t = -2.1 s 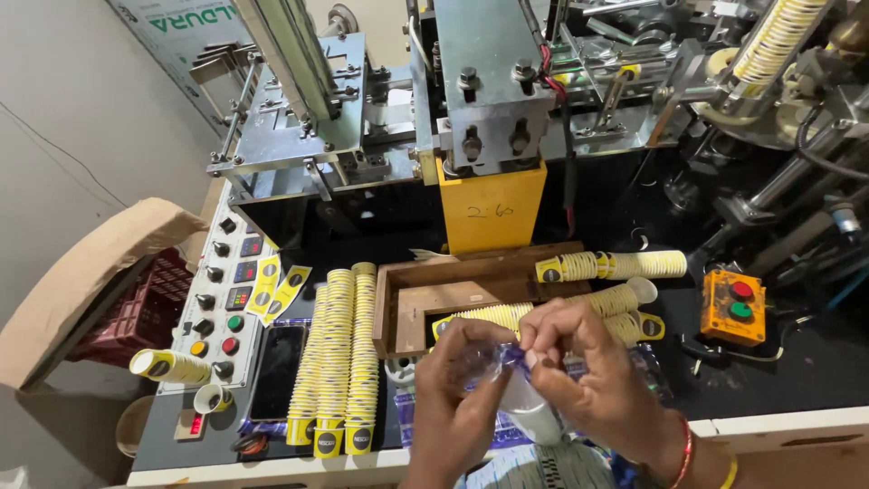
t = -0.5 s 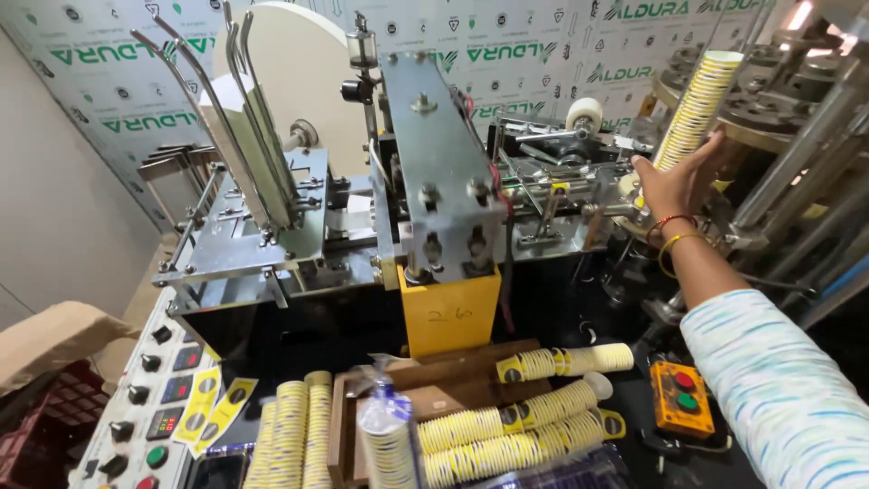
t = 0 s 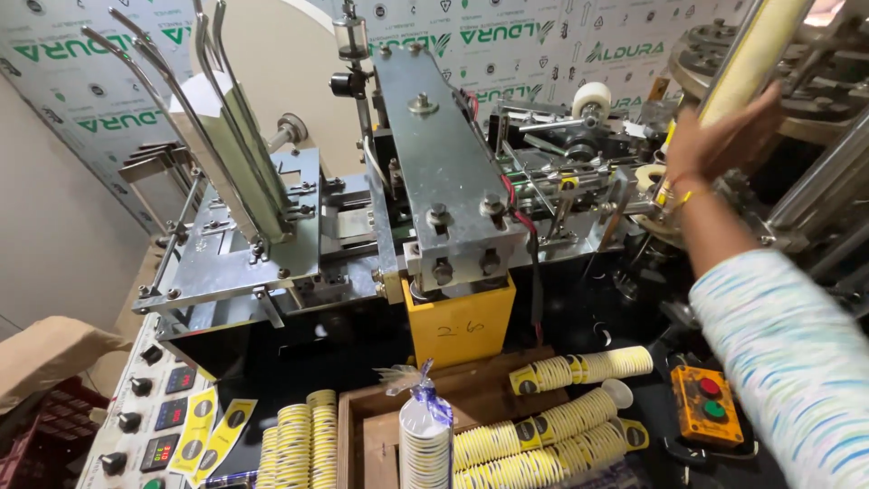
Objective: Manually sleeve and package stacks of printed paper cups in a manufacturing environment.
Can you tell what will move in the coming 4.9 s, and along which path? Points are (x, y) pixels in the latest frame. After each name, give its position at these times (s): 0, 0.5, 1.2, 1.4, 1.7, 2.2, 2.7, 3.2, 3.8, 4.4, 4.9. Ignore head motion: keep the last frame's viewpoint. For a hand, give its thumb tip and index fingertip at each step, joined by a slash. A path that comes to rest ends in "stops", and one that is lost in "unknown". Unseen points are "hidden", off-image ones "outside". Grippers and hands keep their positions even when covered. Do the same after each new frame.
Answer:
sleeved stack of yellow paper cups: hidden (403, 465) outside outside outside hidden hidden hidden hidden hidden hidden
long stack of yellow paper cups: (750, 65) (581, 225) (405, 392) (405, 392) (405, 392) (405, 392) (405, 392) (405, 392) (432, 379) (430, 378) (425, 386)
short stack of yellow paper cups: (581, 369) (581, 369) (581, 369) (581, 369) (581, 369) (581, 369) (581, 369) (546, 356) (530, 361) (538, 354) (549, 362)
right hand: (700, 114)/(786, 73) (710, 138)/(757, 101) (405, 440)/(395, 435) (446, 414)/(436, 410) (443, 385)/(435, 385) (509, 443)/(498, 441) (581, 396)/(580, 377) (604, 336)/(607, 324) (556, 352)/(561, 336) (508, 369)/(505, 343) (571, 467)/(571, 455)

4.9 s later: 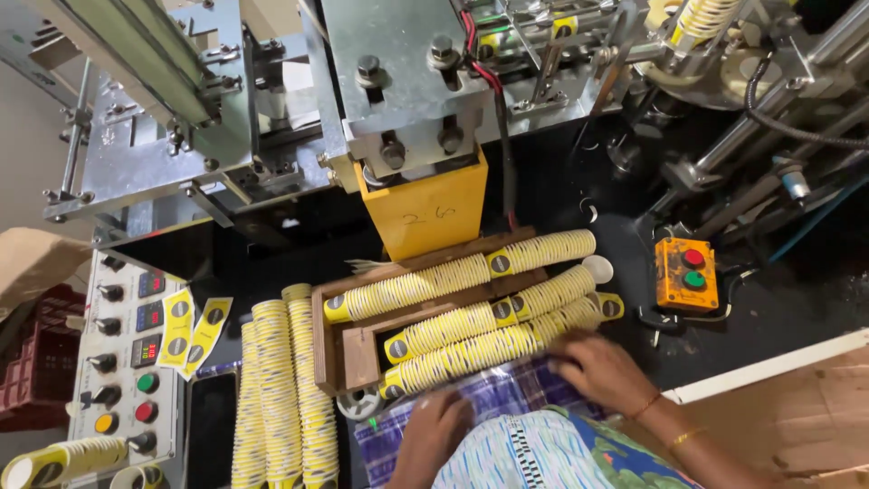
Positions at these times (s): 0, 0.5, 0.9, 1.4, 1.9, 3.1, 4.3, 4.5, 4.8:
clear plastic sleeve with purple print: (489, 402) (489, 402) (492, 410) (502, 421) (500, 382) (648, 371) (518, 430) (513, 425) (484, 428)
clear plastic sleeve with purple print: hidden hidden hidden hidden (487, 457) (395, 460) stops
left hand: (469, 416)/(470, 396) (445, 444)/(442, 436) (445, 441)/(433, 440) (484, 450)/(454, 406) (367, 461)/(366, 429) (452, 450)/(456, 431) (518, 456)/(494, 454) (504, 452)/(502, 437) (470, 379)/(471, 387)
right hand: (562, 364)/(563, 351) (556, 411)/(562, 395) (555, 407)/(564, 399) (541, 404)/(518, 380) (633, 360)/(631, 350) (853, 313)/(818, 317) (528, 443)/(538, 438) (519, 450)/(527, 446) (488, 476)/(501, 472)

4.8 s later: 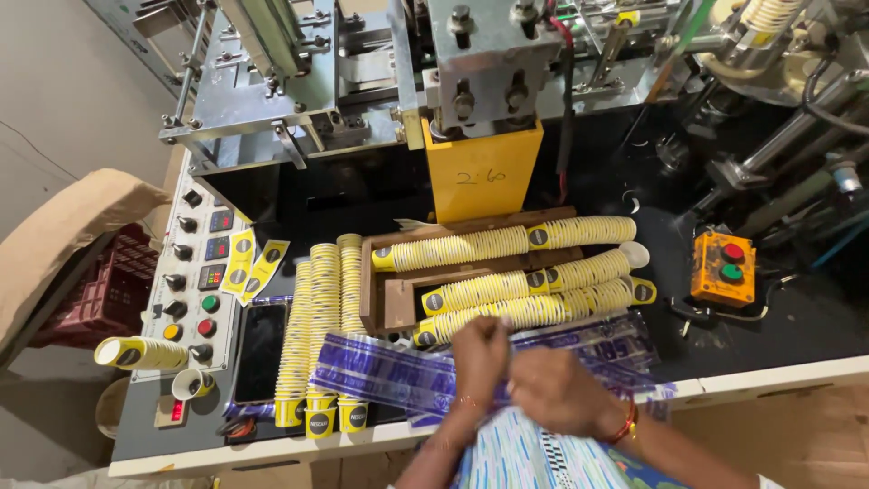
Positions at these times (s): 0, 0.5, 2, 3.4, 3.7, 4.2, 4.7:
long stack of yellow paper cups: (449, 249) (454, 250) (472, 355) (463, 392) (461, 397) (462, 398) (462, 406)
clear plastic sleeve with purple print: (508, 364) (445, 317) (423, 346) (417, 373) (418, 378) (417, 379) (417, 386)
left hand: (501, 315)/(500, 325) (404, 274)/(398, 279) (384, 274)/(404, 262) (368, 292)/(391, 283) (368, 294)/(391, 283) stops
right hand: (512, 381)/(525, 379) (536, 257)/(536, 246) (588, 465)/(570, 447) (567, 480)/(544, 447) (561, 474)/(532, 440) (547, 464)/(522, 427) (535, 450)/(514, 412)

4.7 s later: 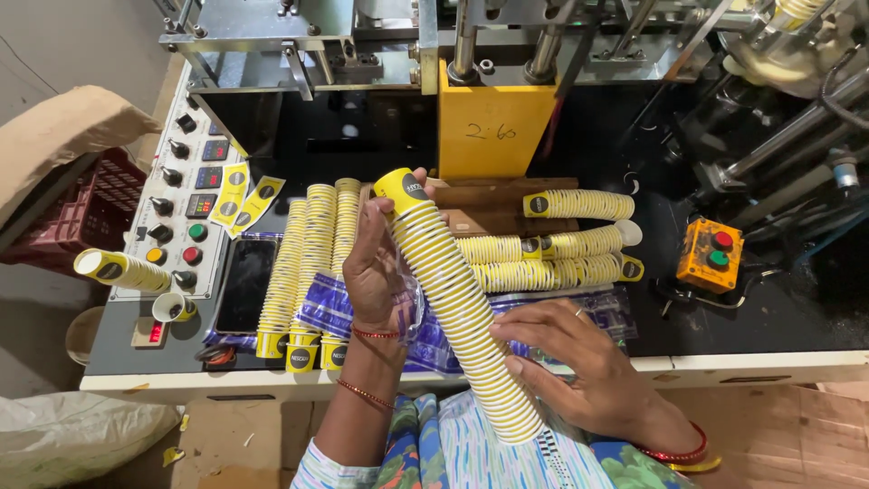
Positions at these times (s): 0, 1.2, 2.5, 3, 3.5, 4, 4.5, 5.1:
long stack of yellow paper cups: (458, 307) (462, 311) (467, 316) (475, 310) (471, 303) (490, 319) (505, 297) (481, 315)
clear plastic sleeve with purple print: (409, 299) (409, 306) (413, 319) (419, 313) (404, 289) (386, 136) (422, 155) (424, 139)
left hand: (367, 206)/(392, 200) (366, 206)/(396, 199) (374, 218)/(406, 221) (392, 213)/(423, 213) (420, 207)/(419, 186) (462, 179)/(470, 153) (510, 263)/(524, 245) (435, 130)/(442, 112)
right hand: (517, 369)/(500, 332) (496, 344)/(482, 293) (488, 315)/(478, 249) (457, 284)/(473, 213) (476, 271)/(454, 176) (472, 261)/(457, 184) (547, 195)/(510, 182) (443, 234)/(436, 196)

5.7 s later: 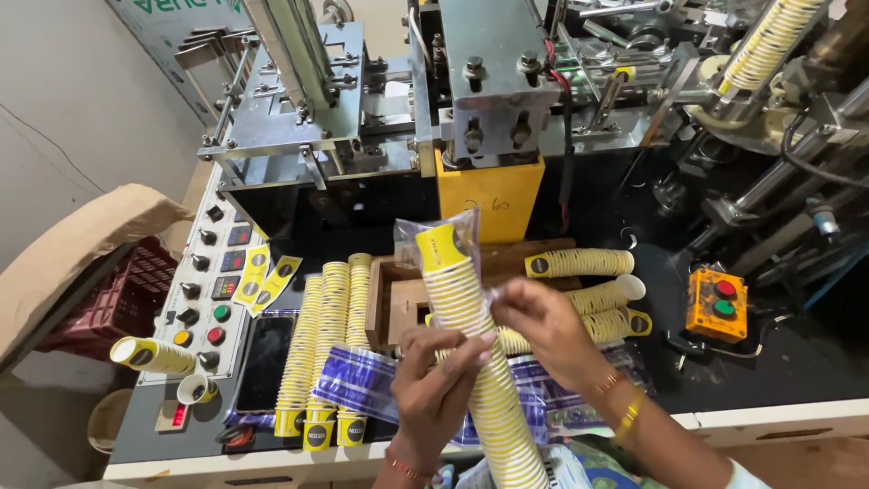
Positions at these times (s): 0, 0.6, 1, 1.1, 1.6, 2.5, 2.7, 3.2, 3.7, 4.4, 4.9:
long stack of yellow paper cups: (482, 360) (443, 368) (479, 383) (491, 389) (495, 359) (485, 371) (505, 390) (452, 429) hidden hidden hidden
clear plastic sleeve with purple print: (448, 272) (443, 365) (508, 389) (504, 375) (491, 350) (482, 364) (498, 379) (451, 419) hidden hidden hidden
left hand: (483, 361)/(488, 343) (512, 417)/(514, 402) (524, 448)/(493, 338) (527, 450)/(483, 312) (503, 358)/(504, 320) (503, 372)/(486, 356) (485, 381)/(484, 347) (448, 398)/(447, 402) outside/(313, 465) (312, 484)/(310, 469) (438, 388)/(434, 374)
right hand: (504, 312)/(495, 303) (506, 417)/(502, 379) (506, 362)/(509, 351) (528, 335)/(530, 335) (593, 335)/(557, 302) (531, 329)/(517, 339) (514, 348)/(507, 330) (477, 358)/(470, 341) unknown

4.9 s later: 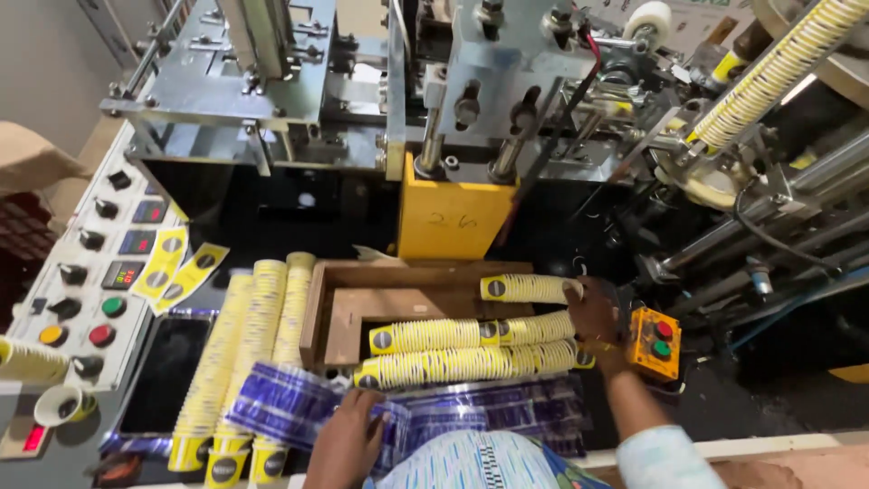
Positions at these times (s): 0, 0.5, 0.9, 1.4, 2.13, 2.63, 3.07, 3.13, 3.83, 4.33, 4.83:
short stack of yellow paper cups: (532, 288) (377, 279) stops
single yellow paper cup: hidden (581, 313) (587, 232) (429, 280) hidden hidden hidden hidden hidden hidden hidden
long stack of yellow paper cups: (771, 75) (771, 75) (771, 75) (771, 75) (786, 43) outside outside outside (481, 283) stops
left hand: (385, 416)/(380, 400) (390, 395)/(382, 369) (396, 384)/(391, 363) (394, 399)/(390, 385) unknown
right hand: (561, 288)/(575, 278) (584, 329)/(585, 307) (587, 248)/(589, 246) (436, 285)/(430, 285) (717, 72)/(829, 34) (805, 5)/outside unknown

